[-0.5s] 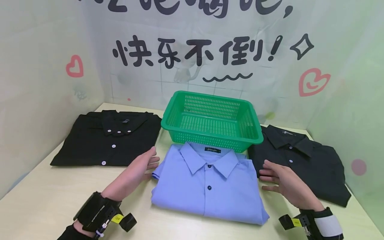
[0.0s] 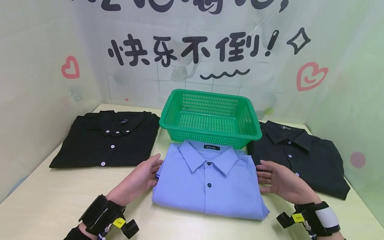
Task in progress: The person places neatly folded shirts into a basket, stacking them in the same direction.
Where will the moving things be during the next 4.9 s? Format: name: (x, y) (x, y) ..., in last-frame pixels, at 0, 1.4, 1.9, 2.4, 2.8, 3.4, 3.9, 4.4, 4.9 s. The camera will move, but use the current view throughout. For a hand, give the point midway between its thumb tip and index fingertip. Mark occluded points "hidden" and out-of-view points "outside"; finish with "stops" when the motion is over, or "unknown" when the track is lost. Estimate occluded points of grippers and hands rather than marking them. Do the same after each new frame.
folded light blue shirt: (209, 181) (202, 192) (202, 192) (202, 193) (202, 194) (202, 194) (201, 191) (200, 185) (202, 158)
left hand: (160, 157) (172, 170) unknown
right hand: (253, 161) (232, 171) (229, 174) (230, 175) (232, 175) (232, 175) (233, 173) (234, 165) (235, 143)

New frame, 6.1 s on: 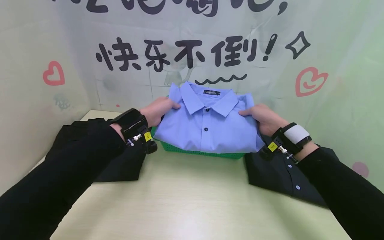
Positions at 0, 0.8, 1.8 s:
right hand: (236, 113) (233, 112) (225, 107)

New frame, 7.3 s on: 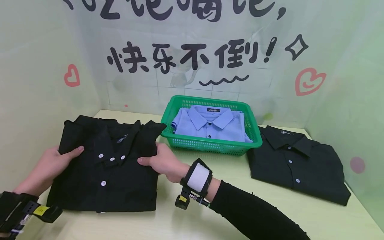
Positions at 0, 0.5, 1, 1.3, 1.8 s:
folded black shirt with button-down collar: (107, 168) (114, 154) (134, 141) (151, 133) (183, 122)
left hand: (82, 150) (84, 138) (106, 125) (120, 116) (149, 104)
right hand: (140, 153) (149, 136) (167, 124) (182, 118) (208, 113)

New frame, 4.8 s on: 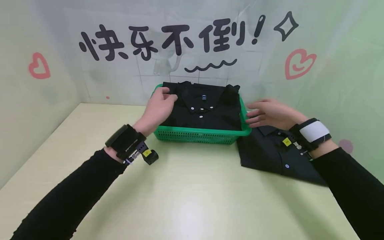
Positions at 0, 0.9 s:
left hand: (170, 93) (206, 132)
right hand: (244, 107) (280, 129)

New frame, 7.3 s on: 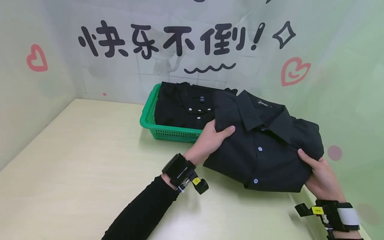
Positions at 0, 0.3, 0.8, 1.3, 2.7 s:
folded charcoal shirt with pointed collar: (263, 145) (252, 135) (221, 121) (199, 112) hidden
left hand: (230, 126) (218, 118) (187, 107) (167, 100) unknown
right hand: (289, 147) (279, 137) (250, 122) (230, 108) unknown

